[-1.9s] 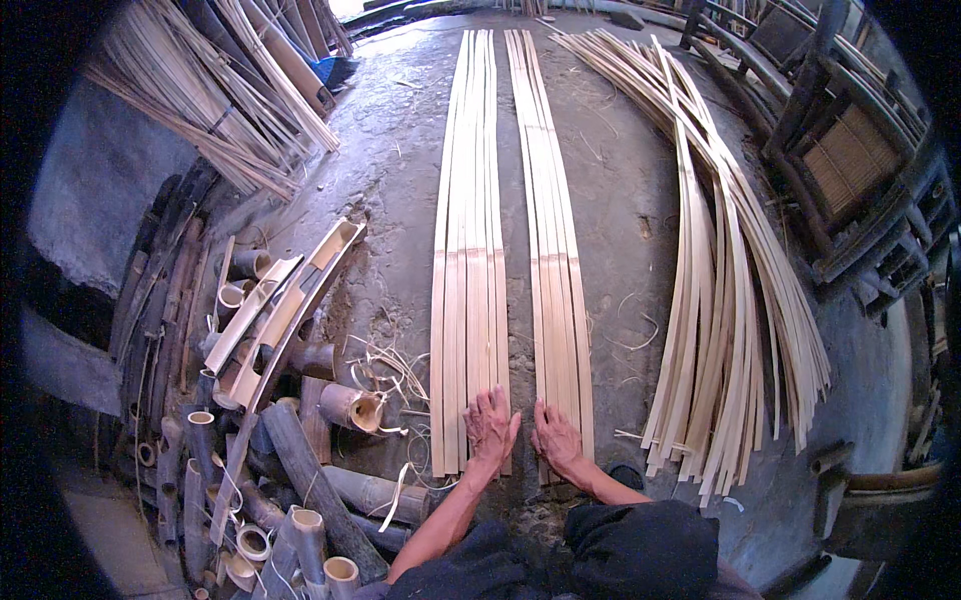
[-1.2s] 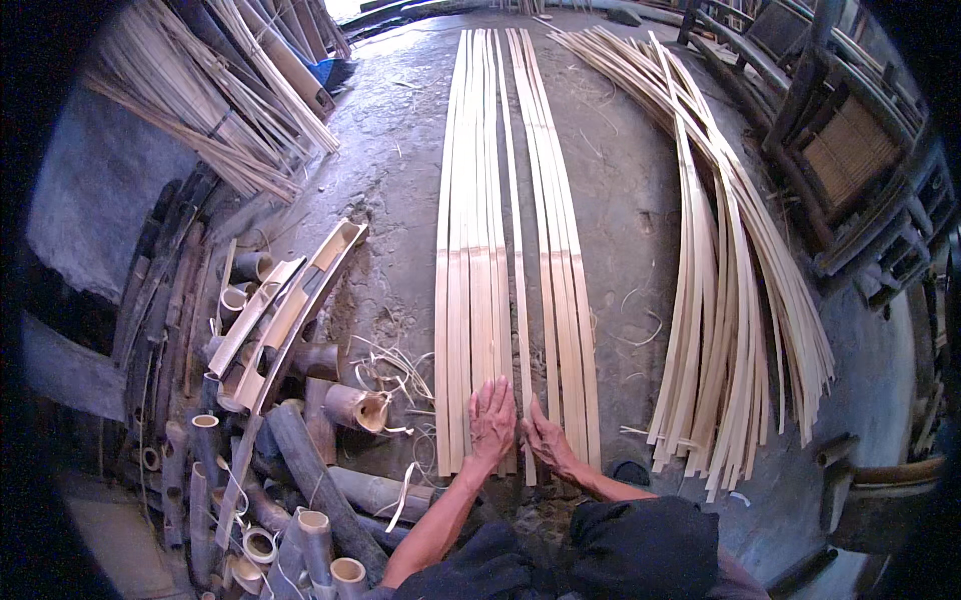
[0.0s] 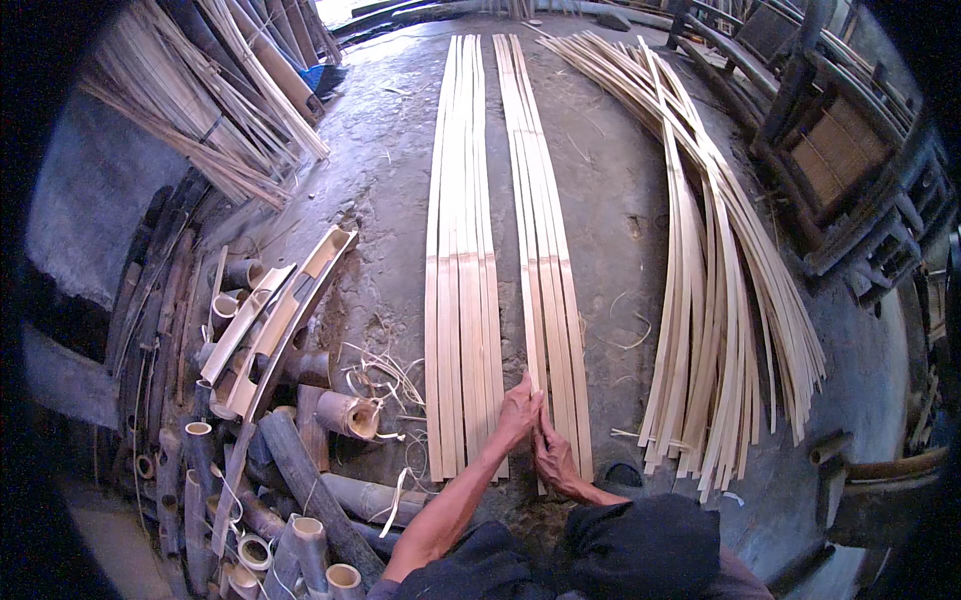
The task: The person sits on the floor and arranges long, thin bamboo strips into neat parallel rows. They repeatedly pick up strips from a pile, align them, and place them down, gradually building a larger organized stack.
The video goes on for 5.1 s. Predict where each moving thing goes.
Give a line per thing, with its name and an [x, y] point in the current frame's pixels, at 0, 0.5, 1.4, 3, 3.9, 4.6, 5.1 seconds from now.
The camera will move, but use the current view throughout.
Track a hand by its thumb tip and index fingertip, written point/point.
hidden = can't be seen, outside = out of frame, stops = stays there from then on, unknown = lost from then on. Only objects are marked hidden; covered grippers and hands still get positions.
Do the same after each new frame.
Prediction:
long thin bamboo strip: [431, 267] [431, 267] [431, 267] [434, 246] [521, 269] [519, 275] [533, 271]
left hand: [542, 392]/[531, 372] [512, 394]/[491, 369] [523, 387]/[513, 371] [440, 354]/[441, 365] [529, 381]/[523, 386] [525, 387]/[506, 360] [538, 387]/[521, 362]
right hand: [536, 434]/[546, 402] [522, 440]/[519, 424] [524, 438]/[526, 435] [501, 452]/[497, 423] [525, 463]/[538, 425] [520, 460]/[526, 428] [533, 464]/[541, 431]

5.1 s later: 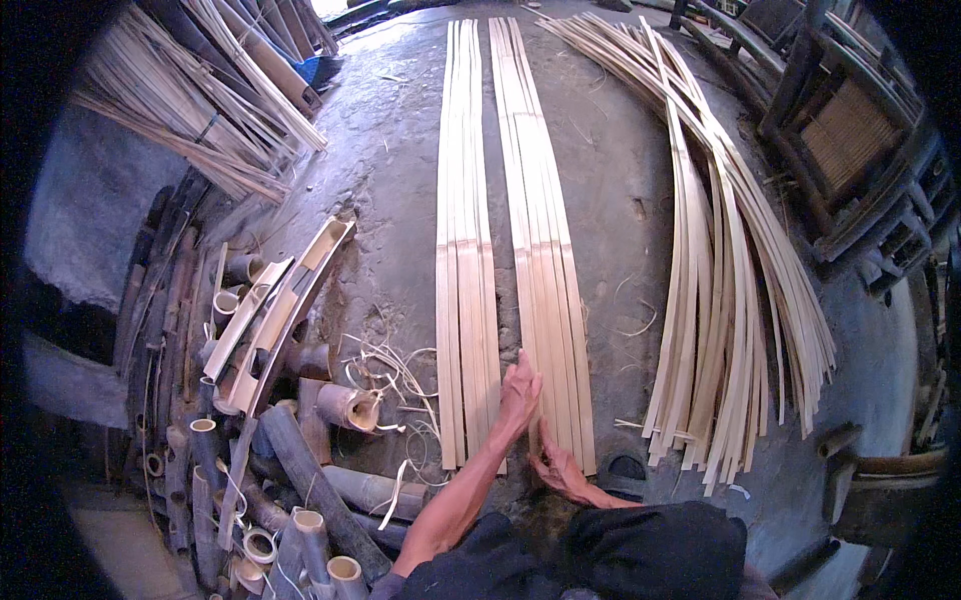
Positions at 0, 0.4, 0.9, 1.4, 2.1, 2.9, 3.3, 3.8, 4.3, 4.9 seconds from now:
long thin bamboo strip: [441, 253] [441, 253] [441, 253] [441, 253] [441, 253] [441, 253] [441, 253] [441, 253] [441, 253] [419, 252]
left hand: [533, 376]/[515, 351] [534, 377]/[512, 353] [535, 379]/[515, 354] [526, 382]/[512, 357] [525, 383]/[511, 360] [495, 389]/[477, 368] [503, 385]/[489, 360] [513, 388]/[498, 364] [468, 381]/[446, 359] [435, 351]/[432, 351]
right hand: [531, 455]/[539, 421] [533, 463]/[542, 422] [535, 467]/[548, 426] [523, 461]/[523, 434] [540, 454]/[529, 440] [498, 446]/[501, 439] [504, 445]/[513, 444] [509, 454]/[515, 418] [502, 457]/[512, 413] [510, 453]/[501, 430]

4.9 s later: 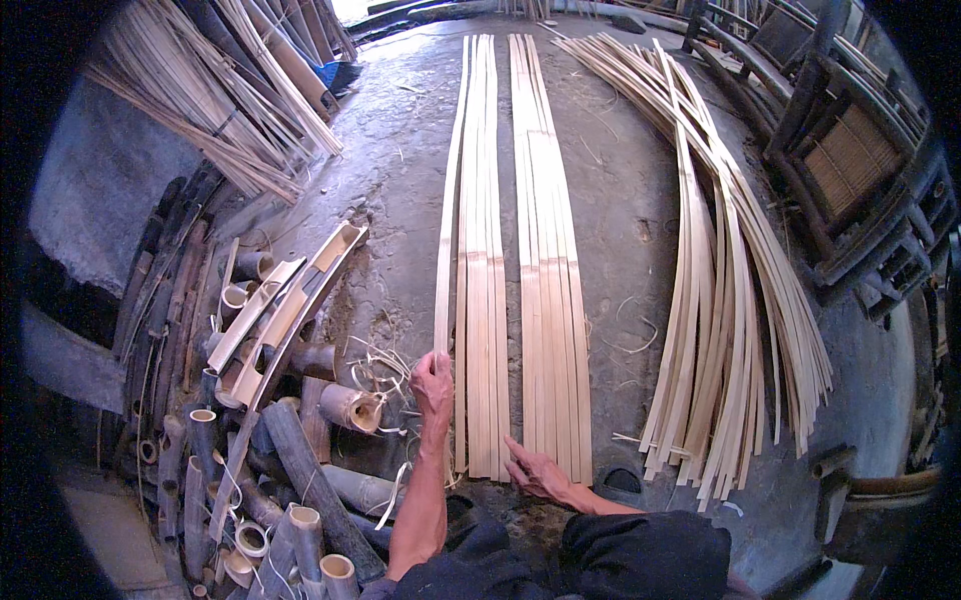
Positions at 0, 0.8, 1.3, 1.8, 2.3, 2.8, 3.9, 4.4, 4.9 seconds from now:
long thin bamboo strip: [443, 258] [519, 270] stops
long thin bamboo strip: [461, 265] [461, 265] [461, 265] [461, 265] [469, 265] [487, 250] [510, 269] stops
left hand: [451, 354]/[448, 355] [520, 384]/[512, 380] [524, 399]/[511, 368] [492, 383]/[471, 359] [466, 376]/[447, 351] [491, 349]/[491, 363] [505, 394]/[498, 365] [502, 403]/[501, 372] [504, 405]/[491, 369]
right hand: [515, 459]/[508, 437] [510, 473]/[520, 435] [515, 473]/[523, 446] [518, 467]/[527, 440] [524, 462]/[523, 441] [505, 455]/[513, 417] [513, 453]/[521, 418] stops

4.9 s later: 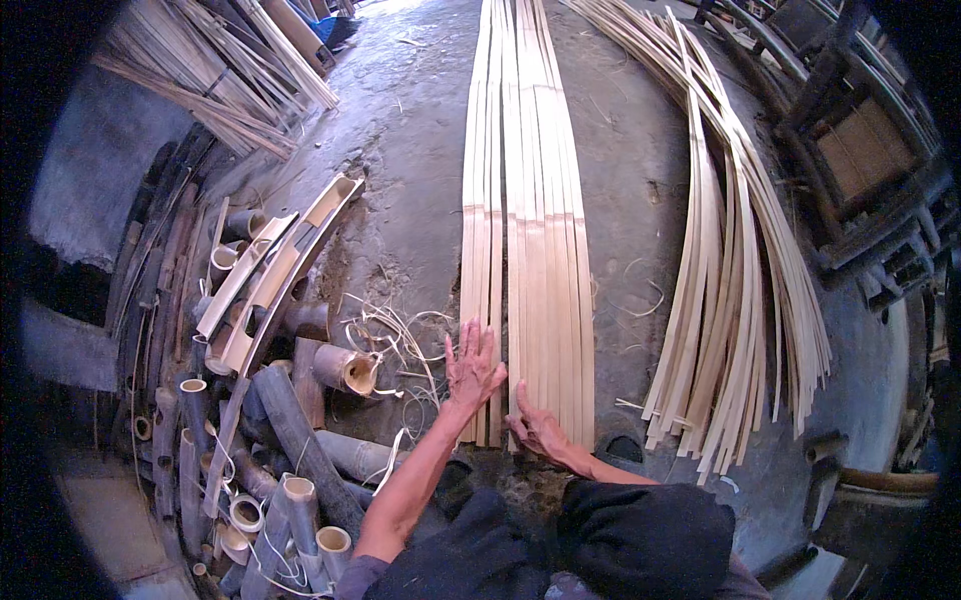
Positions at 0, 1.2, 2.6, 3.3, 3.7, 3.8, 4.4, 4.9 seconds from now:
long thin bamboo strip: [486, 222] [486, 225] [503, 218] [504, 212] [497, 213] [500, 217] [495, 226] [496, 227]
left hand: [499, 368]/[486, 329] [480, 369]/[470, 335] [491, 339]/[480, 316] [484, 343]/[470, 312] [481, 346]/[472, 318] [482, 345]/[475, 318] [477, 348]/[470, 319] [473, 328]/[457, 303]
right hand: [511, 425]/[521, 383] [499, 421]/[514, 378] [500, 415]/[519, 378] [505, 405]/[521, 372] [493, 406]/[508, 371] [495, 408]/[510, 375] [487, 412]/[500, 373] [487, 420]/[505, 379]

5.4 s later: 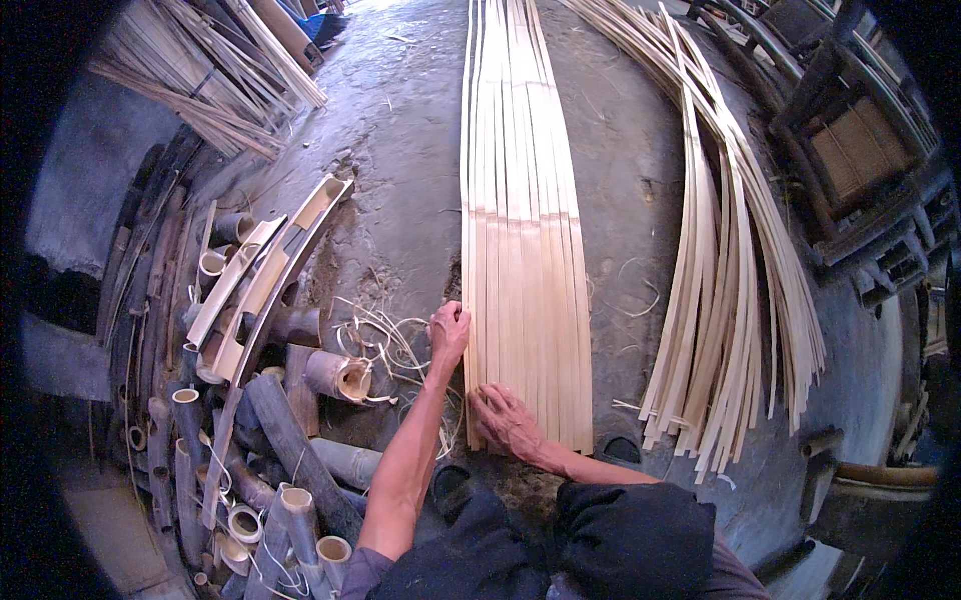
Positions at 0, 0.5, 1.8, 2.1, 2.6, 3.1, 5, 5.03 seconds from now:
long thin bamboo strip: [575, 226] [575, 226] [575, 226] [586, 228] [501, 202] [451, 218] [467, 222] [467, 222]
long thin bamboo strip: [565, 225] [565, 225] [565, 225] [565, 225] [565, 225] [565, 225] [752, 234] [752, 233]
left hand: [464, 311]/[459, 305] [463, 311]/[450, 301] [563, 387]/[569, 357] [565, 382]/[563, 352] [509, 311]/[489, 289] [454, 324]/[437, 302] [528, 389]/[527, 359] [525, 388]/[523, 357]
right hand: [483, 423]/[476, 394] [480, 434]/[475, 405] [589, 367]/[592, 351] [605, 362]/[599, 357] [534, 386]/[529, 371] [528, 415]/[522, 404] [720, 396]/[737, 378] [723, 396]/[738, 379]

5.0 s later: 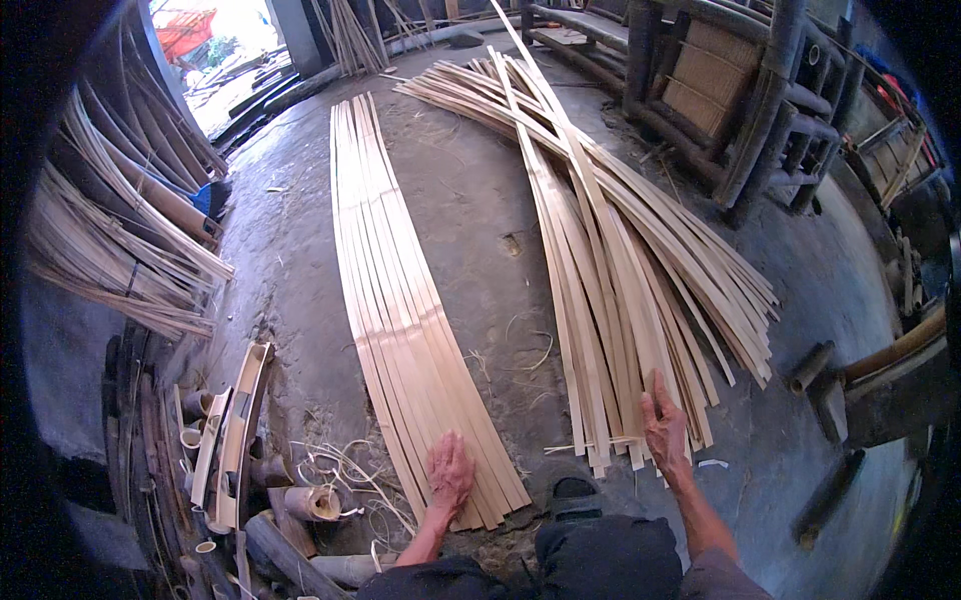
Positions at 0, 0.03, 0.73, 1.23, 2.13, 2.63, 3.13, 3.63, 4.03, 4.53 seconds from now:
long thin bamboo strip: [440, 316] [440, 316] [440, 316] [467, 299] [665, 191] [670, 196] hidden hidden hidden hidden
long thin bamboo strip: [431, 321] [431, 321] [431, 321] [431, 321] [431, 321] [431, 321] [436, 314] [520, 252] [536, 240] [564, 259]
right hand: [645, 398]/[660, 371] [649, 396]/[663, 371] [579, 422]/[581, 407] [531, 419]/[532, 418] [748, 283]/[750, 279] [743, 284]/[749, 276] [486, 442]/[490, 421] [557, 366]/[561, 360] [563, 358]/[578, 335] [585, 361]/[598, 346]

